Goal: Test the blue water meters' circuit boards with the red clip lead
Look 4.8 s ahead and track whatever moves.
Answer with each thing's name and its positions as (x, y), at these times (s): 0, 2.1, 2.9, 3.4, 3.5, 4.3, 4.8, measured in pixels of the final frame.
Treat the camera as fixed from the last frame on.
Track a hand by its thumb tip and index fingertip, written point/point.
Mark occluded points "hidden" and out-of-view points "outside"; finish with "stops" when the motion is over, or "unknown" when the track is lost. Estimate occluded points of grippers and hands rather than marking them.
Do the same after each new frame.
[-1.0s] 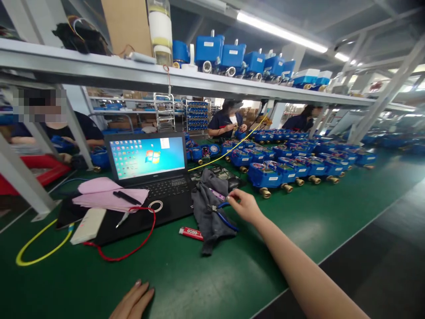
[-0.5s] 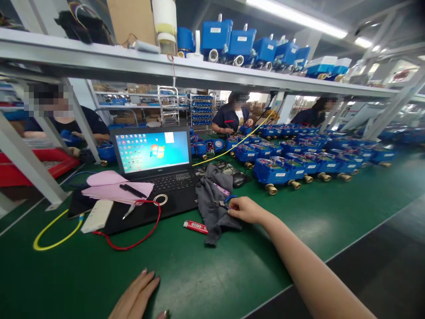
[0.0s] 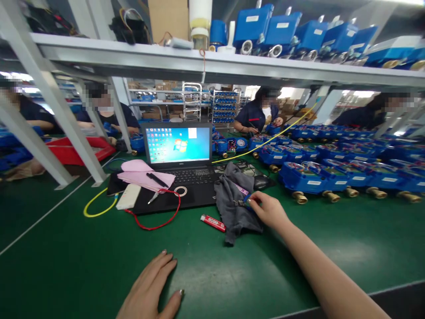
red clip lead: (167, 222) (154, 229) (116, 249) stops
purple lighter: (242, 191) (242, 174) (206, 214) (207, 215) stops
left hand: (177, 292)/(176, 264) (169, 199)/(173, 204) (186, 214)/(188, 223) (186, 215)/(188, 225) (187, 215)/(188, 225) (190, 218)/(192, 227) (190, 219)/(192, 227)
right hand: (248, 200)/(249, 202) (231, 179)/(232, 177) (206, 219)/(211, 223) (206, 219)/(208, 220) (206, 221)/(209, 223) (206, 223)/(207, 228) (206, 223)/(207, 228)

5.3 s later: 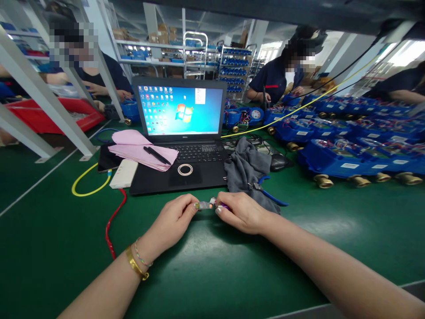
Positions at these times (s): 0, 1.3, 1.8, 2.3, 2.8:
red clip lead: (110, 245) (141, 238) (140, 238) (140, 238) (136, 241)
purple lighter: (220, 205) (249, 183) (239, 186) (234, 184) (241, 178)
grey cloth: (248, 170) (262, 164) (258, 166) (254, 166) (257, 162)
left hand: (198, 204)/(201, 211) (223, 196)/(219, 203) (223, 196)/(217, 205) (221, 195)/(214, 204) (215, 194)/(209, 203)
right hand: (217, 209)/(222, 210) (227, 193)/(229, 193) (220, 187)/(226, 193) (214, 183)/(218, 189) (223, 176)/(224, 183)

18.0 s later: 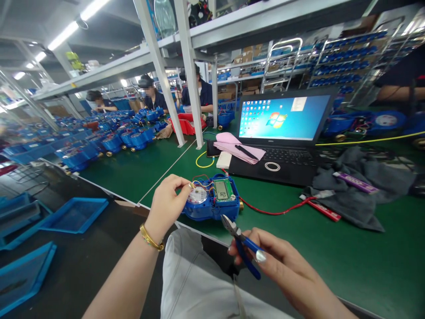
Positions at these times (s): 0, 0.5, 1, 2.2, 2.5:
blue-handled cutting pliers: (243, 245) (241, 245) (222, 249) (223, 241) (228, 238)
left hand: (191, 186)/(193, 190) (196, 187)/(196, 188) (191, 188)/(192, 191) (202, 189)/(205, 192) (196, 188)/(199, 191)
right hand: (257, 251)/(240, 261) (251, 249)/(236, 260) (230, 244)/(219, 261) (231, 239)/(218, 255) (236, 237)/(224, 250)

